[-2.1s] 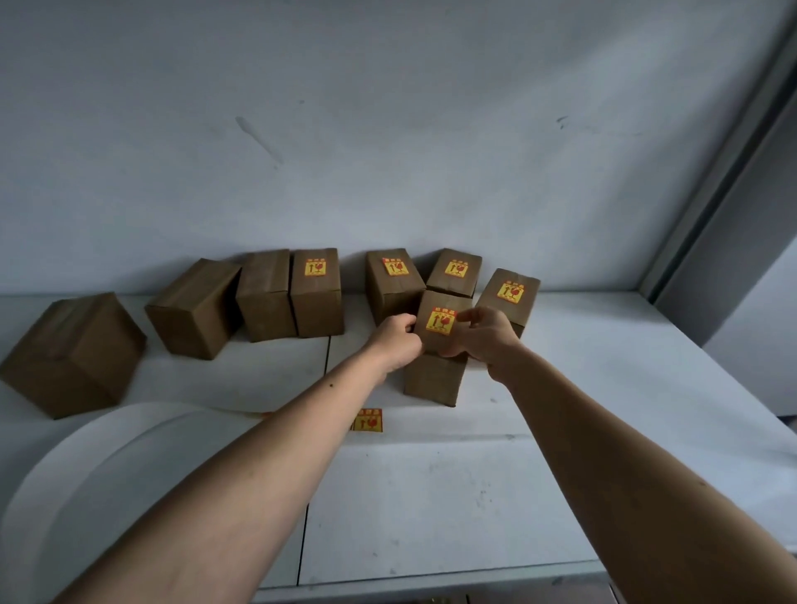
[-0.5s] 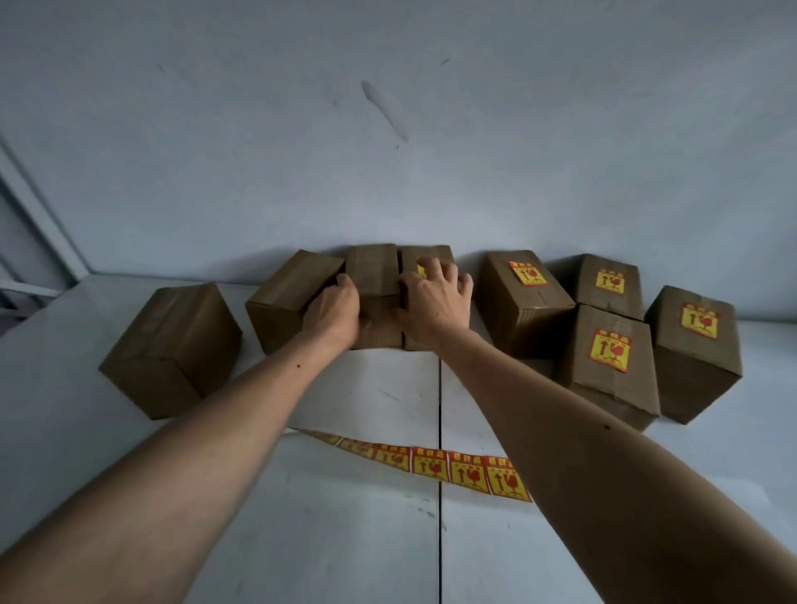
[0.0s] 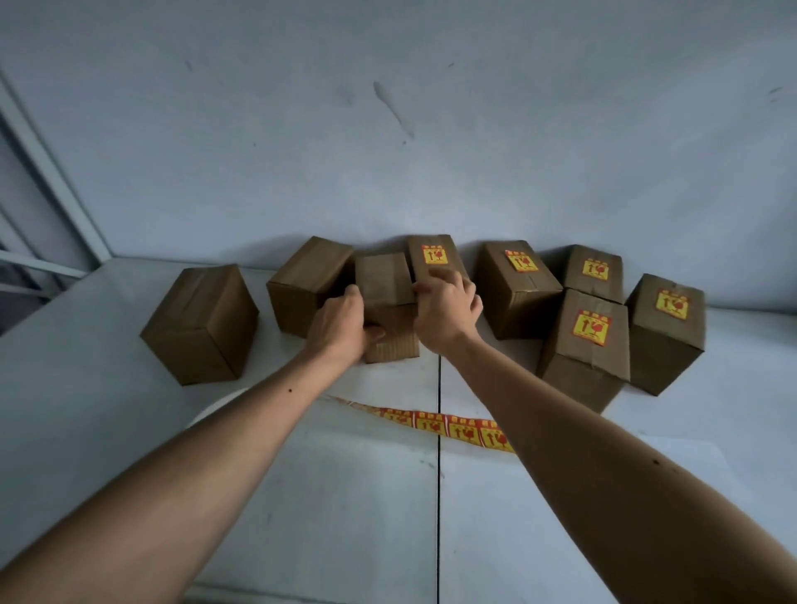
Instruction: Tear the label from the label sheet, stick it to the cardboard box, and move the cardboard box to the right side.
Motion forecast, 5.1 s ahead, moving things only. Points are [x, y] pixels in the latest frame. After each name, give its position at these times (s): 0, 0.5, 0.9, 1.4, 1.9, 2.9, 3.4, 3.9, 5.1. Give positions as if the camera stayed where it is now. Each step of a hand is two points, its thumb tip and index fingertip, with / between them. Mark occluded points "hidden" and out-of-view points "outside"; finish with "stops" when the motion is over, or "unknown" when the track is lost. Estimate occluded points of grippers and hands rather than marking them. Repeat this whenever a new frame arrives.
brown cardboard box: [387, 306] [397, 329] [395, 328] [395, 328] [395, 328] [399, 330] [398, 332] [399, 330] [380, 304]
strip of yellow and red labels: [430, 423] [430, 423] [440, 434] [442, 436] [432, 426] [421, 420] stops
yellow and red fragile label: [496, 436] [496, 436] [496, 445] [498, 446] [473, 349] [389, 291] [389, 293] [390, 298] [382, 260]
left hand: [382, 328]/[361, 305] [390, 364]/[369, 341] [459, 454]/[458, 426] [460, 458]/[457, 419] [456, 424]/[451, 394] [393, 314]/[358, 298] [385, 304]/[362, 302] [384, 304]/[366, 305] [324, 298]/[274, 267]
right hand: [423, 315]/[412, 283] [472, 400]/[467, 370] [487, 440]/[482, 407] [485, 431]/[481, 414] [479, 331]/[472, 315] [389, 287]/[386, 259] [383, 289]/[393, 258] [387, 280]/[410, 261] [372, 309]/[384, 282]

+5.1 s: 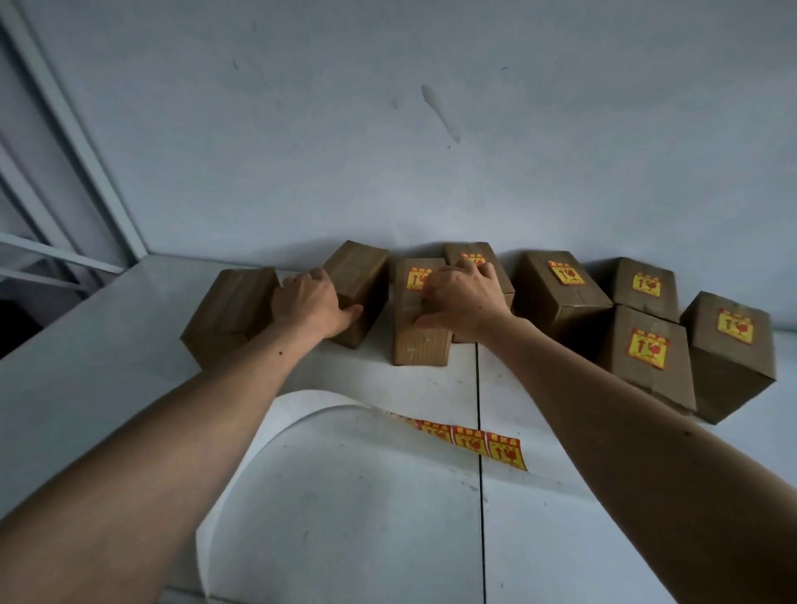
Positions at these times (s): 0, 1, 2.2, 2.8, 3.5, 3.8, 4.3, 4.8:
brown cardboard box: [420, 314] [424, 294] stops
brown cardboard box: [352, 291] [469, 277] [506, 370] stops
strip of yellow and red labels: [461, 437] [461, 437] [464, 445] [436, 476] [435, 472] [434, 473] [414, 473] [432, 463]
yellow and red fragile label: hidden hidden [527, 476] [531, 513] [541, 497] [541, 499] [562, 472] [540, 334]
left hand: [362, 306]/[312, 272] [486, 323]/[413, 271] [476, 454]/[448, 404] [481, 483]/[472, 443] [487, 464]/[491, 452] [487, 468]/[489, 451] [471, 464]/[468, 442] [516, 355]/[466, 344]
right hand: [413, 319]/[424, 291] [517, 355]/[516, 342] [511, 460]/[518, 437] [523, 477]/[523, 459] [510, 453]/[523, 441] [512, 450]/[520, 441] [545, 428]/[545, 426] [524, 313]/[522, 309]

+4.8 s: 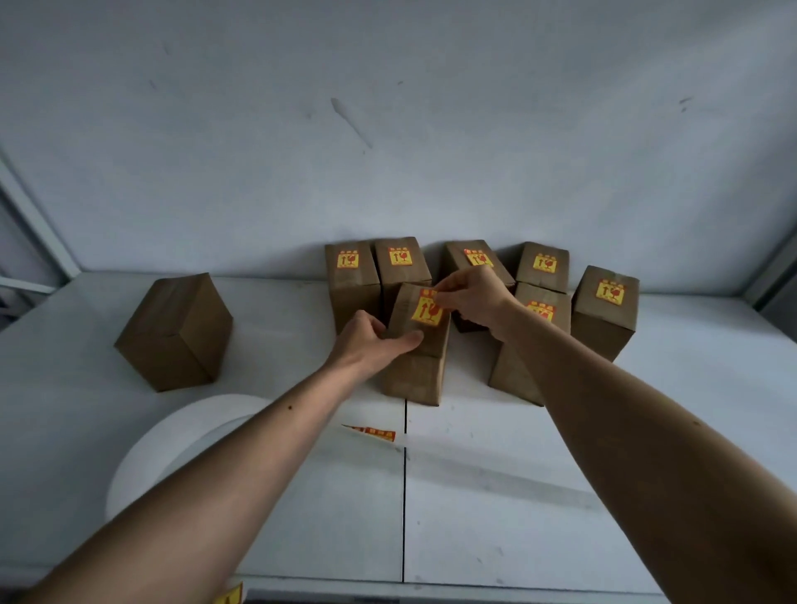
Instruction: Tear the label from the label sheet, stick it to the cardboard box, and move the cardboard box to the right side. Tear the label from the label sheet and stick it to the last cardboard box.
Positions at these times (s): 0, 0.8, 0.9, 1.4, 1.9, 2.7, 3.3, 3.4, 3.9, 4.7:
brown cardboard box: [416, 345] [418, 345] [417, 346] [418, 345] [418, 346] [410, 346] [395, 339] stops
brown cardboard box: [174, 331] [174, 331] [174, 331] [174, 331] [174, 331] [184, 324] [259, 323] [289, 333] [315, 348] [322, 342]
strip of yellow and red labels: [371, 433] [371, 433] [371, 433] [371, 433] [371, 433] [371, 433] [371, 433] [371, 433] [336, 445] [307, 447]
yellow and red fragile label: [428, 308] [426, 314] [427, 314] [424, 319] [424, 318] [414, 318] [406, 318] stops
yellow and red fragile label: [386, 435] [386, 435] [386, 435] [386, 435] [386, 435] [386, 435] [386, 435] [386, 435] [373, 459] [362, 432]
left hand: [423, 330]/[386, 326] [422, 314]/[392, 322] [419, 307]/[391, 319] [418, 318]/[393, 325] [408, 321]/[392, 326] [214, 339]/[148, 312] [281, 333]/[228, 312] [308, 342]/[256, 318] [315, 388]/[270, 357] [323, 405]/[336, 398]
right hand: [433, 295]/[433, 291] [430, 303]/[430, 295] [430, 305]/[430, 294] [418, 295]/[441, 287] [423, 327]/[446, 303] [391, 362]/[394, 320] [352, 398]/[350, 385] [364, 417]/[357, 397] [367, 464]/[372, 424] [359, 419]/[350, 405]

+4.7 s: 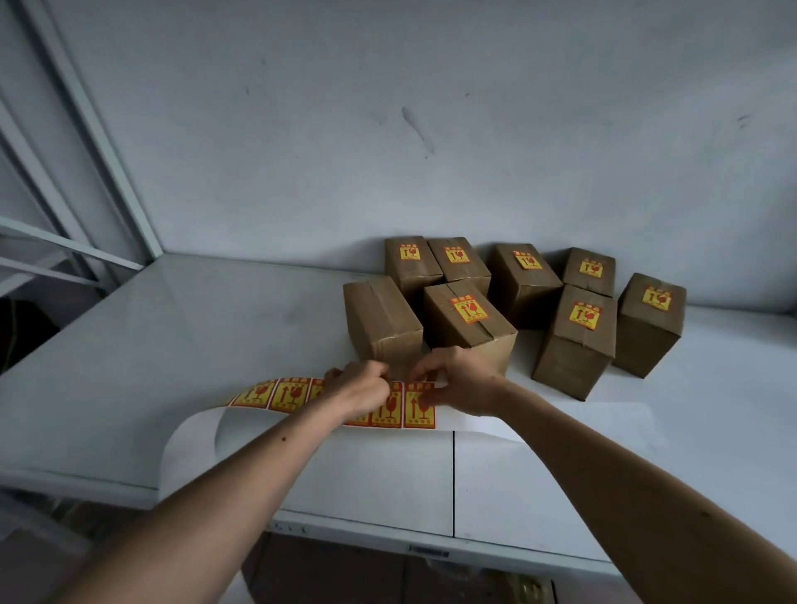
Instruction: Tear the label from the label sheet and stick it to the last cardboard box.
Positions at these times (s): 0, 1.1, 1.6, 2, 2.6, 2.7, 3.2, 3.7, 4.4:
strip of yellow and red labels: [371, 413] [360, 376] stops
yellow and red fragile label: [420, 405] [382, 289] [372, 292] [370, 293] [371, 295] stops
left hand: [383, 380]/[393, 376] [359, 301]/[339, 297] [359, 306]/[349, 301] [358, 308]/[348, 301] [371, 304]/[349, 304] [371, 304]/[349, 304] [369, 305]/[349, 303] [368, 303]/[349, 306] [354, 313]/[347, 309]
right hand: [418, 394]/[409, 381] [382, 292]/[383, 272] [371, 291]/[379, 277] [369, 292]/[378, 279] [368, 300]/[379, 276] [366, 298]/[382, 273] [372, 279]/[398, 268] [371, 307]/[402, 287] [388, 314]/[394, 307]

